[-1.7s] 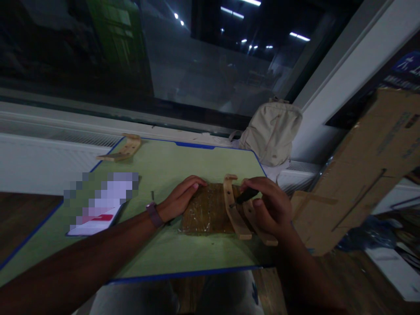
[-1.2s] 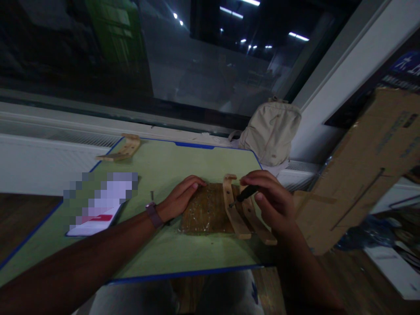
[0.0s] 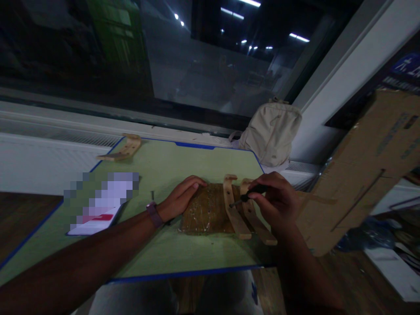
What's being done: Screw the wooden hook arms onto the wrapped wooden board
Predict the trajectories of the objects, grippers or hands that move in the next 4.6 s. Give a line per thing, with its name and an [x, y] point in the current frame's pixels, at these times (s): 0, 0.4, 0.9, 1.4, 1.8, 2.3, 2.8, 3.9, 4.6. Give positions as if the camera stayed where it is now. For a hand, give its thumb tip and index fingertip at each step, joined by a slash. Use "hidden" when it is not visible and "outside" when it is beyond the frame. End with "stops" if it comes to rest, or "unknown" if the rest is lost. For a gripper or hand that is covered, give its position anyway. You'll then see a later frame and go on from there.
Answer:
right hand: [248, 195]/[255, 182] [248, 194]/[251, 177] [249, 194]/[256, 179] [252, 194]/[254, 181] [255, 194]/[249, 176] [251, 193]/[246, 176] [250, 193]/[251, 179] [253, 191]/[255, 172] [258, 194]/[256, 187]

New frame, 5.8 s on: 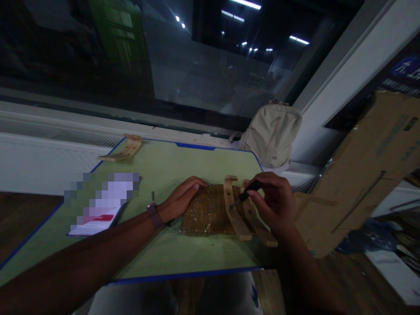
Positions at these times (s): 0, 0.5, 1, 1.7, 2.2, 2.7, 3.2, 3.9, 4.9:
right hand: [248, 194]/[256, 181] [248, 196]/[257, 184] [248, 195]/[249, 181] [249, 200]/[252, 190] [245, 199]/[259, 189] [253, 187]/[258, 180] [249, 193]/[254, 182] [252, 203]/[242, 185] [251, 202]/[246, 186]

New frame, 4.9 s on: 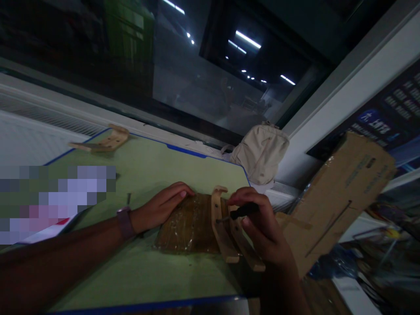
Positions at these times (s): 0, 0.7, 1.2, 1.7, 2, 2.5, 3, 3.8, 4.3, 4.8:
right hand: [242, 218]/[238, 199] [237, 210]/[239, 192] [244, 205]/[246, 186] [243, 210]/[240, 190] [246, 213]/[238, 197] [241, 217]/[237, 197] [243, 213]/[236, 191] [233, 211]/[245, 195] stops

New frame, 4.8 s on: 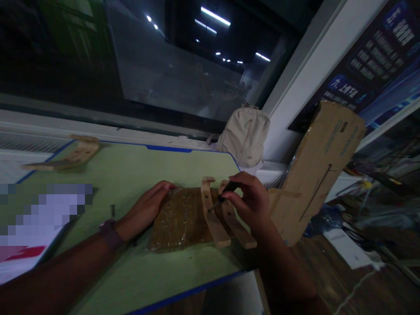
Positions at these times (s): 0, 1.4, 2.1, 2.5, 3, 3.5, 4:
right hand: [223, 196]/[230, 181] [226, 196]/[222, 175] [229, 188]/[226, 174] [229, 193]/[221, 174] [227, 191]/[222, 172] [230, 193]/[222, 171] [229, 195]/[221, 175]

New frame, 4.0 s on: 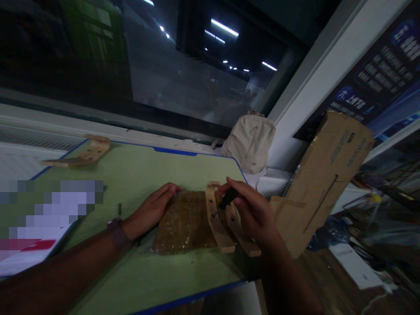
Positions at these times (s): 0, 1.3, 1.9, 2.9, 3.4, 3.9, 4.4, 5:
black-handled screwdriver: [226, 201] [229, 204] [245, 187] [256, 181] [257, 182] [258, 183] [258, 184] [268, 183]
curved wooden hook arm: [92, 157] [92, 157] [92, 157] [91, 155] [100, 154] [155, 176] [189, 224] [191, 219]
left hand: [180, 186]/[182, 196] [178, 186]/[181, 196] [178, 187]/[180, 193] [75, 172]/[80, 159] [81, 161]/[86, 160] [131, 184]/[134, 178] [169, 256]/[178, 260] [183, 242]/[193, 233]
right hand: [235, 200]/[228, 181] [229, 203]/[230, 188] [255, 171]/[252, 171] [270, 169]/[264, 167] [271, 168]/[263, 167] [274, 168]/[265, 167] [273, 168]/[264, 168] [248, 179]/[250, 175]

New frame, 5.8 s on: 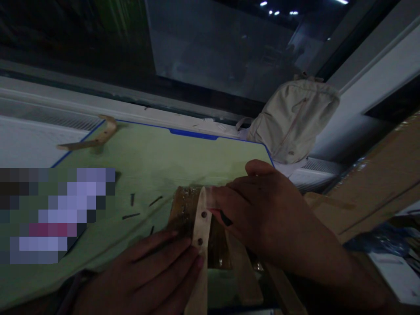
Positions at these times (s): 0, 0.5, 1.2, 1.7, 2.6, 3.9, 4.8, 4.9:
black-handled screwdriver: [226, 218] [240, 217] [231, 210] [247, 182] [219, 188] [258, 202] hidden hidden
curved wooden hook arm: [200, 242] [204, 241] [194, 249] [220, 230] [202, 230] [207, 289] [200, 245] [200, 243]
small dark screw: [156, 200] [156, 200] [156, 200] hidden hidden [215, 200] hidden hidden
left hand: [172, 291]/[202, 276] [169, 249]/[191, 224] [199, 218]/[201, 211] [176, 195]/[177, 196] [153, 183]/[157, 184] [216, 195]/[207, 196] [205, 189]/[206, 190] [207, 188]/[207, 190]
right hand: [218, 203]/[218, 209] [228, 200]/[227, 204] [213, 196]/[213, 190] [229, 180]/[230, 172] [214, 185]/[214, 183] [223, 208]/[218, 205] [216, 214]/[209, 212] [216, 214]/[210, 213]

